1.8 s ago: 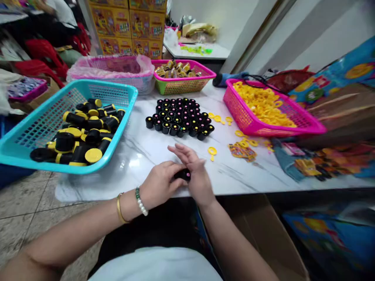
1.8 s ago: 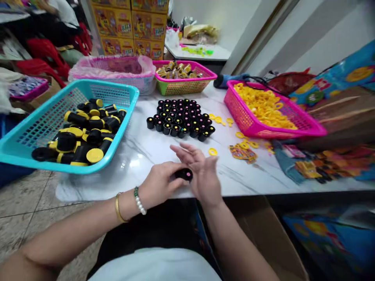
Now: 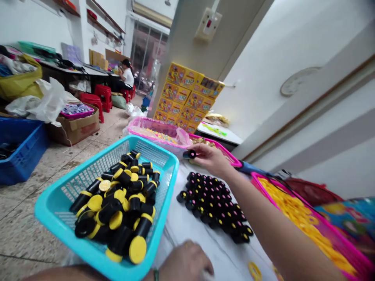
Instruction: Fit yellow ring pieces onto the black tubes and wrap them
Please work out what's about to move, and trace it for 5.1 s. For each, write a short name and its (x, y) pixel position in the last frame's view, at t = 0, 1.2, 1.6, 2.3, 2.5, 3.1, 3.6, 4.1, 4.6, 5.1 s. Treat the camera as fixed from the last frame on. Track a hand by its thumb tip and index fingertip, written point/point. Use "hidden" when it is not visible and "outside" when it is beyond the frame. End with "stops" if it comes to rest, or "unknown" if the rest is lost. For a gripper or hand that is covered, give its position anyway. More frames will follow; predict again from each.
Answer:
black tube: (189, 155) outside outside outside outside outside outside outside outside outside
yellow ring piece: (255, 271) outside outside outside outside outside outside outside outside outside
right hand: (190, 159)/(187, 152) outside outside outside outside outside outside outside outside outside

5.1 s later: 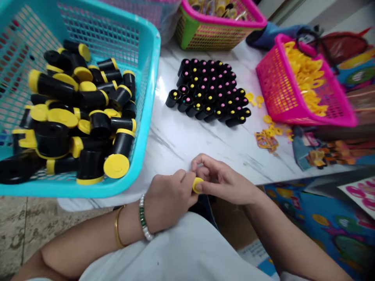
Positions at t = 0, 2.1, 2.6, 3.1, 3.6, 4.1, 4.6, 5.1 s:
black tube: hidden hidden hidden hidden hidden (231, 113) (220, 117) (228, 145)
yellow ring piece: hidden hidden hidden hidden (252, 142) (241, 143) (241, 153) (226, 156)
right hand: (195, 186)/(195, 177) (264, 114)/(267, 106) (257, 92)/(260, 85) (248, 110)/(244, 106) (255, 145)/(255, 135) (250, 151)/(247, 142) (245, 154)/(241, 152) (233, 159)/(230, 161)

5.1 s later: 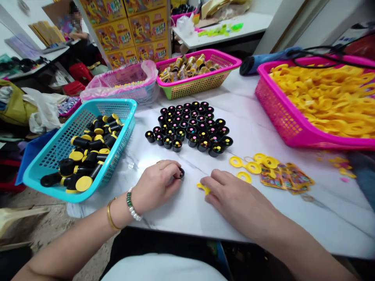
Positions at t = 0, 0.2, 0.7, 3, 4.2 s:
black tube: (180, 173) (181, 177) (177, 180) (192, 173) (184, 185)
yellow ring piece: (204, 188) (204, 190) (184, 182) (241, 177) (185, 184)
left hand: (178, 178)/(180, 177) (186, 185)/(184, 170) (188, 188)/(186, 177) (156, 190)/(154, 160) (190, 189)/(190, 184)
right hand: (211, 192)/(207, 194) (203, 189)/(205, 196) (178, 175)/(187, 178) (190, 178)/(196, 177) (186, 177)/(191, 180)

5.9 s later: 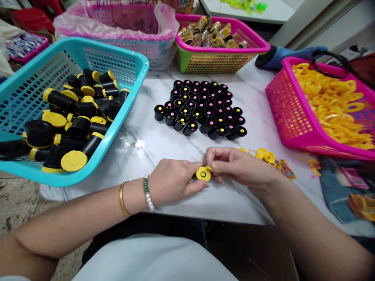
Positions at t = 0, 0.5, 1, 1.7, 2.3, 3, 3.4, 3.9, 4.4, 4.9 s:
yellow ring piece: (203, 174) (210, 179) hidden hidden hidden hidden hidden hidden hidden hidden
black tube: (190, 128) (190, 128) (190, 128) (187, 122) (191, 163) (190, 168) (190, 169) (191, 166) (189, 168) (166, 160)
yellow ring piece: (243, 151) (243, 151) (219, 159) (191, 216) (213, 175) (197, 166) (196, 167) (197, 165) (196, 167) (168, 165)
right hand: (206, 165)/(214, 169) (218, 173)/(219, 174) (218, 176)/(222, 158) (200, 221)/(189, 211) (217, 172)/(213, 163) (195, 159)/(200, 161) (188, 160)/(197, 161) (208, 151)/(207, 160) (200, 159)/(192, 157) (235, 162)/(230, 156)

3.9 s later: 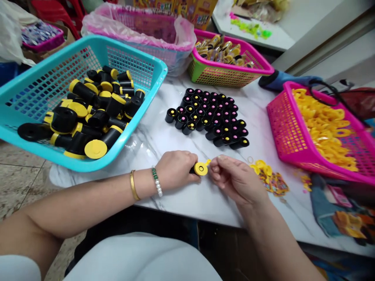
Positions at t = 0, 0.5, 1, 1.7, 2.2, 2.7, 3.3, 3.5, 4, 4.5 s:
black tube: (194, 169) (192, 171) (176, 160) hidden hidden hidden hidden hidden hidden hidden
yellow ring piece: (201, 169) (200, 170) (180, 165) hidden hidden hidden hidden hidden hidden hidden
black tube: (189, 128) (189, 128) (189, 128) (189, 128) (190, 127) (193, 133) (195, 157) (193, 160) (197, 158) (193, 163)
yellow ring piece: (255, 168) (255, 168) (255, 168) (222, 172) (220, 170) (224, 168) (205, 159) (201, 160) (202, 159) (201, 163)
yellow ring piece: hidden hidden (288, 165) (240, 164) (246, 181) hidden hidden hidden hidden hidden
left hand: (199, 180)/(190, 170) (199, 177)/(195, 173) (187, 174)/(198, 162) (193, 146)/(195, 134) (190, 139)/(184, 128) (191, 136)/(190, 128) (200, 165)/(195, 161) (205, 167)/(198, 165) (209, 154)/(199, 164) (206, 174)/(201, 166)
right hand: (214, 156)/(212, 164) (207, 162)/(198, 160) (238, 168)/(232, 163) (219, 171)/(222, 166) (235, 177)/(229, 165) (227, 164)/(224, 162) (209, 156)/(212, 159) (204, 156)/(208, 158) (202, 151)/(209, 155) (209, 153)/(210, 161)

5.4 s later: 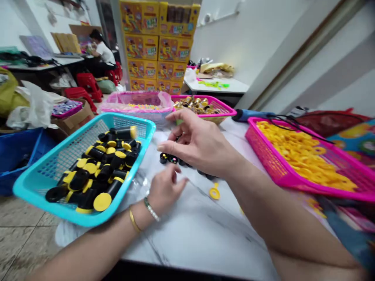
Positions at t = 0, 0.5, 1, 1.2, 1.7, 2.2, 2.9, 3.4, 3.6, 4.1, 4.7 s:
black tube: (163, 158) (164, 158) (177, 181) (191, 195) (195, 200) (197, 203) (193, 204) (194, 201) (194, 201) (194, 206) (195, 208)
yellow ring piece: (214, 193) (214, 192) (222, 213) (219, 210) (200, 210) (212, 212) (199, 203) (199, 200) (198, 201) (200, 205) (200, 207)
left hand: (185, 180)/(180, 174) (172, 160)/(168, 153) (180, 187)/(177, 179) (192, 204)/(193, 194) (195, 208)/(194, 196) (195, 207)/(198, 201) (199, 206)/(196, 205) (202, 201)/(199, 206) (200, 199)/(199, 205) (199, 211)/(203, 211) (198, 213)/(203, 213)
right hand: (163, 145)/(170, 128) (207, 193)/(218, 193) (230, 211)/(221, 211) (223, 210)/(218, 213) (206, 211)/(206, 212) (209, 207)/(214, 210) (197, 195)/(202, 198) (195, 193)/(199, 195) (198, 192)/(202, 196) (197, 205)/(198, 198) (197, 201)/(204, 203)

